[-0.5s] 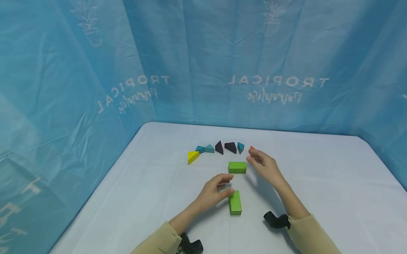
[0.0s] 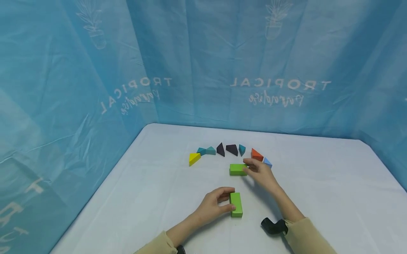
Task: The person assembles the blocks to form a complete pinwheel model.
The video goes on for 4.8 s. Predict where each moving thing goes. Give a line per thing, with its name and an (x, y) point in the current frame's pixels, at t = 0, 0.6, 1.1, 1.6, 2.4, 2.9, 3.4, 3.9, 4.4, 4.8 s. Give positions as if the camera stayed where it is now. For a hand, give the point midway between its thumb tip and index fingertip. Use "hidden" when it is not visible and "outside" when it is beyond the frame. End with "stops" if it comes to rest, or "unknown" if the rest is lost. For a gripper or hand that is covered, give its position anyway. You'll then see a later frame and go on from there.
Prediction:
green rectangular block: (237, 205) (239, 199) (239, 199) (241, 198) (242, 198) (242, 200) (241, 204) stops
green rectangular block: (238, 169) (240, 168) (239, 168) (239, 170) (240, 177) (240, 180) (240, 183) stops
left hand: (231, 197) (233, 192) (234, 191) stops
right hand: (239, 164) (239, 167) (238, 159) (233, 162) (235, 170) (235, 173) (241, 167) (263, 157) (259, 159) (261, 160)

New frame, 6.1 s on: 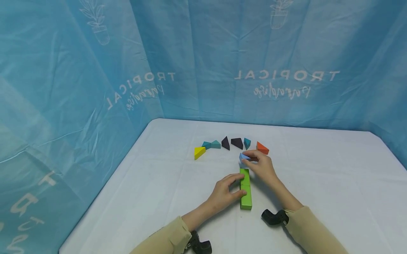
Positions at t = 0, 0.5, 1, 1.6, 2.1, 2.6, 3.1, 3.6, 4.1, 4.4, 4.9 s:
light blue triangular block: (244, 158) (242, 162) (241, 164) stops
right hand: (238, 157) (236, 160) (235, 157) (235, 160) (236, 161) (241, 155) (260, 141) (256, 144) stops

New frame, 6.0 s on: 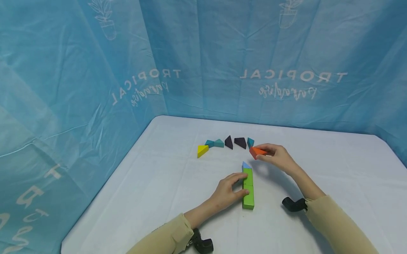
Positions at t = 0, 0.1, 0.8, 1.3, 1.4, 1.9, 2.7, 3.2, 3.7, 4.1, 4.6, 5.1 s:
orange triangular block: (256, 152) (256, 154) (254, 161) (253, 162) stops
right hand: (251, 152) (251, 153) (248, 161) (247, 162) (247, 160) (248, 159) (246, 160) (252, 144) (249, 141) (246, 142) (249, 144) (249, 146)

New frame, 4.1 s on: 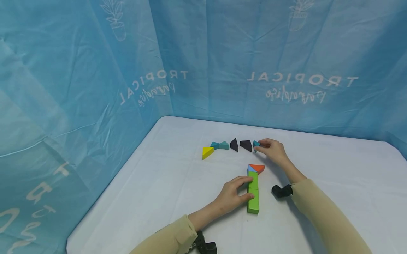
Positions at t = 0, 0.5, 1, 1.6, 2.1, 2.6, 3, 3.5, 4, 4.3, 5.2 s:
teal blue triangular block: (256, 145) (257, 148) (259, 151) (259, 152) (258, 153) (257, 154) (256, 154) (254, 157) (255, 155) (255, 154) (253, 159)
right hand: (252, 145) (255, 147) (255, 149) (255, 151) (254, 150) (254, 150) (253, 150) (251, 153) (254, 148) (253, 150) (250, 153)

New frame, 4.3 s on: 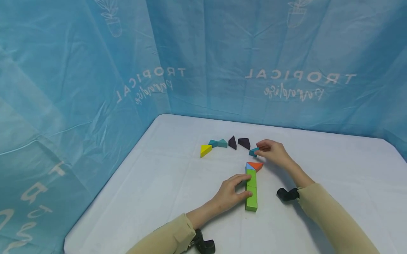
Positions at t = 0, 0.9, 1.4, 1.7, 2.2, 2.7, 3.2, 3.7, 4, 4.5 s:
teal blue triangular block: (254, 152) (252, 157) (250, 159) stops
right hand: (251, 149) (248, 151) (247, 154) (247, 156) (248, 153) (252, 156) (251, 140) (244, 140) stops

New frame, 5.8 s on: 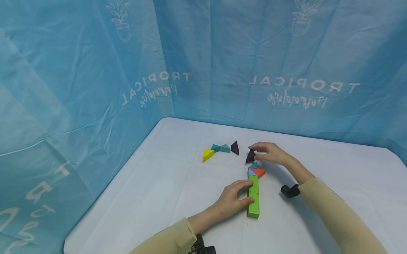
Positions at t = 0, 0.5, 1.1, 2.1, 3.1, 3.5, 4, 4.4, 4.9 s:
turquoise triangular block: (225, 148) (225, 148) (225, 148) (225, 148) (225, 148) (225, 148) (225, 148) (227, 147) (236, 150)
right hand: (247, 152) (247, 154) (245, 153) (248, 149) (251, 191) stops

